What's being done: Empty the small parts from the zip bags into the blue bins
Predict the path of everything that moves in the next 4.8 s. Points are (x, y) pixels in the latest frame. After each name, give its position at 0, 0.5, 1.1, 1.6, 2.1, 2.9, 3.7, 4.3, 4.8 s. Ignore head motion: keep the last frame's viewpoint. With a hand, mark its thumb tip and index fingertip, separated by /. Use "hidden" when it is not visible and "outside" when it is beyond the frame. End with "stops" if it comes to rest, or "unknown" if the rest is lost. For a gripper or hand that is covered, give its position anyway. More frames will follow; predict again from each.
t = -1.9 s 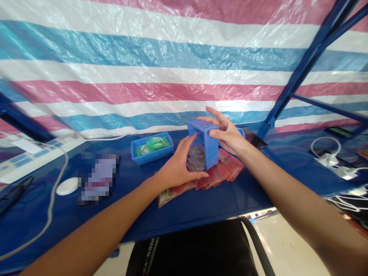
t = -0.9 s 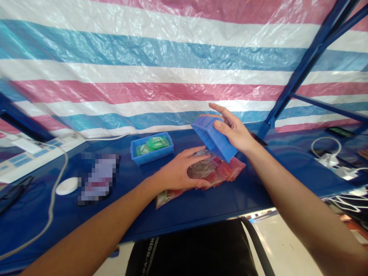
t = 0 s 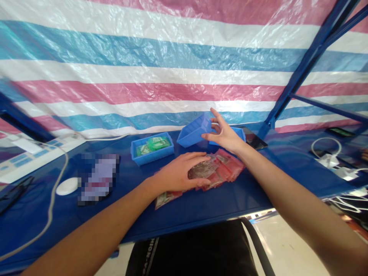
blue plastic bin: (195, 130) (188, 137) stops
blue plastic bin: (152, 149) (152, 149) (152, 149) (156, 145) (172, 130) (214, 138) (231, 121) (190, 129) (155, 129)
bunch of green zip bags: (154, 145) (154, 145) (154, 145) (157, 142) (167, 129) (204, 156) (206, 164) stops
left hand: (209, 184)/(212, 158) (209, 184)/(211, 159) (201, 165)/(206, 152) (167, 154)/(156, 134) (182, 140)/(170, 117) (203, 171)/(199, 139) (190, 150)/(189, 147) (186, 151)/(183, 134) (157, 137)/(160, 129)
right hand: (202, 136)/(211, 108) (206, 140)/(200, 135) (203, 141)/(198, 134) (201, 138)/(198, 130) (194, 155)/(193, 117) (210, 130)/(202, 114) (234, 109)/(233, 89) (205, 131)/(206, 104) (205, 140)/(202, 133)

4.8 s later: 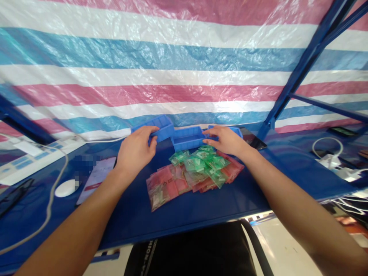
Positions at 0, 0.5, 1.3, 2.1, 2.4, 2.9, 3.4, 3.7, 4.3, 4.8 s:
blue plastic bin: (154, 130) (151, 144) (148, 148) stops
small green zip bag: (178, 157) (178, 157) (178, 157) (177, 160) (175, 159) (172, 145) (190, 146) (191, 146) (186, 148) (192, 138)
left hand: (157, 139)/(160, 131) (160, 152)/(162, 145) (173, 149)/(178, 144) (182, 162)/(184, 157) (180, 160)/(184, 157) (165, 141)/(173, 138) (185, 156)/(188, 150) (190, 161)/(192, 146) (181, 154)/(185, 148) (187, 158)/(192, 144)
right hand: (205, 141)/(202, 134) (205, 141)/(202, 140) (208, 142)/(204, 142) (206, 137)/(203, 133) (203, 138)/(200, 134) (200, 140)/(197, 137) (191, 154)/(189, 142) (194, 148)/(189, 138) (191, 157)/(187, 148) (194, 144)/(197, 148)

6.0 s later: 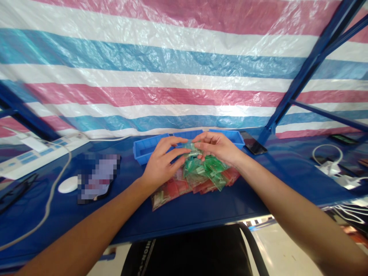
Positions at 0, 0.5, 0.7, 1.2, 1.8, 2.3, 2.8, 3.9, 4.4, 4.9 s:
small green zip bag: (191, 150) (193, 137) (195, 135) (194, 142) stops
small green zip bag: hidden hidden hidden (186, 164) (178, 154) (183, 149) (188, 152) (190, 146) (192, 143) (187, 144)
left hand: (187, 156)/(191, 151) (188, 156)/(189, 142) (189, 159)/(192, 153) (196, 176)/(196, 158) (189, 156)/(189, 150) (186, 154)/(185, 142) (181, 152)/(187, 147) (184, 153)/(186, 148) (185, 153)/(184, 142) (186, 154)/(185, 148)
right hand: (197, 146)/(194, 143) (198, 140)/(197, 135) (198, 140)/(198, 133) (197, 139)/(198, 134) (194, 149)/(193, 145) (192, 154)/(190, 144) (195, 148)/(192, 139) (196, 141)/(193, 146) (194, 143)/(201, 145) (193, 149)/(189, 151)

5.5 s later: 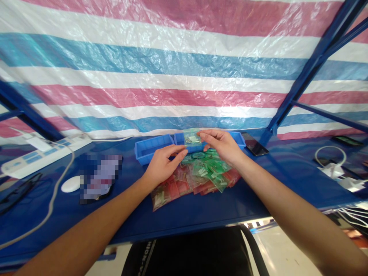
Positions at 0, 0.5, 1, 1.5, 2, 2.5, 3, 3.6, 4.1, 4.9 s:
small clear zip bag: hidden hidden hidden hidden hidden (193, 160) (188, 152) (190, 145) (186, 145) (184, 143)
left hand: (187, 155)/(189, 150) (188, 165)/(194, 160) (187, 162)/(191, 160) (187, 162)/(191, 160) (197, 190)/(204, 165) (190, 159)/(193, 158) (184, 151)/(187, 151) (186, 152)/(186, 149) (185, 152)/(186, 150) (176, 145)/(181, 142)
right hand: (201, 136)/(198, 136) (200, 136)/(201, 135) (196, 147)/(196, 147) (198, 175)/(192, 165) (204, 153)/(198, 155) (196, 151)/(194, 154) (194, 152)/(191, 153) (195, 144)/(197, 143) (191, 151)/(189, 150) (197, 145)/(195, 143)

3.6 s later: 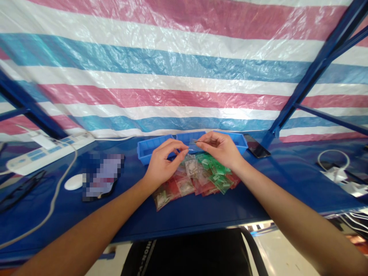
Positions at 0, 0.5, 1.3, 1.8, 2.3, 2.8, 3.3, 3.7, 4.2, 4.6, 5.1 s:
small clear zip bag: (192, 146) (188, 146) (185, 144) (175, 147) hidden hidden hidden hidden hidden hidden hidden
small clear zip bag: hidden hidden (189, 163) (190, 164) (190, 152) (190, 147) (189, 150) (193, 150) (169, 141) (172, 146) hidden
left hand: (187, 153)/(188, 150) (187, 153)/(188, 151) (178, 146)/(182, 142) (174, 149)/(183, 145) (188, 155)/(189, 143) (187, 155)/(191, 150) (186, 152)/(186, 143) (188, 156)/(193, 149) (169, 141)/(169, 130) (169, 145)/(177, 141) (181, 155)/(182, 149)
right hand: (197, 145)/(198, 144) (192, 152)/(191, 150) (199, 146)/(197, 144) (193, 171)/(188, 162) (194, 154)/(194, 146) (195, 150)/(195, 145) (194, 153)/(193, 148) (195, 148)/(199, 148) (196, 146)/(198, 150) (194, 150)/(195, 153) (194, 150)/(195, 153)

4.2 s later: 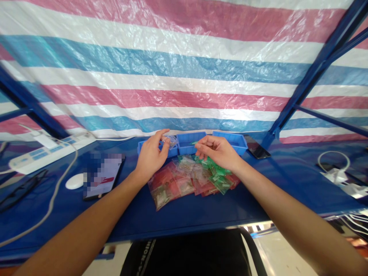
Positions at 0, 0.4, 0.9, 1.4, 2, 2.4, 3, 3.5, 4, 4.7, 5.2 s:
left hand: (170, 141)/(170, 130) (170, 146)/(177, 141) (181, 155)/(183, 149) (180, 154)/(181, 146) (180, 158)/(183, 143) (173, 151)/(183, 144) (192, 168)/(197, 159) (186, 159)/(192, 156) (188, 161)/(194, 154) (188, 160)/(195, 151) (187, 157)/(190, 154)
right hand: (196, 146)/(198, 150) (194, 150)/(195, 153) (194, 151)/(195, 153) (194, 151)/(195, 154) (194, 152)/(195, 155) (194, 152)/(195, 155) (194, 156)/(191, 150) (193, 152)/(190, 154) (191, 157)/(191, 153) (194, 154)/(195, 151) (194, 149)/(192, 158)

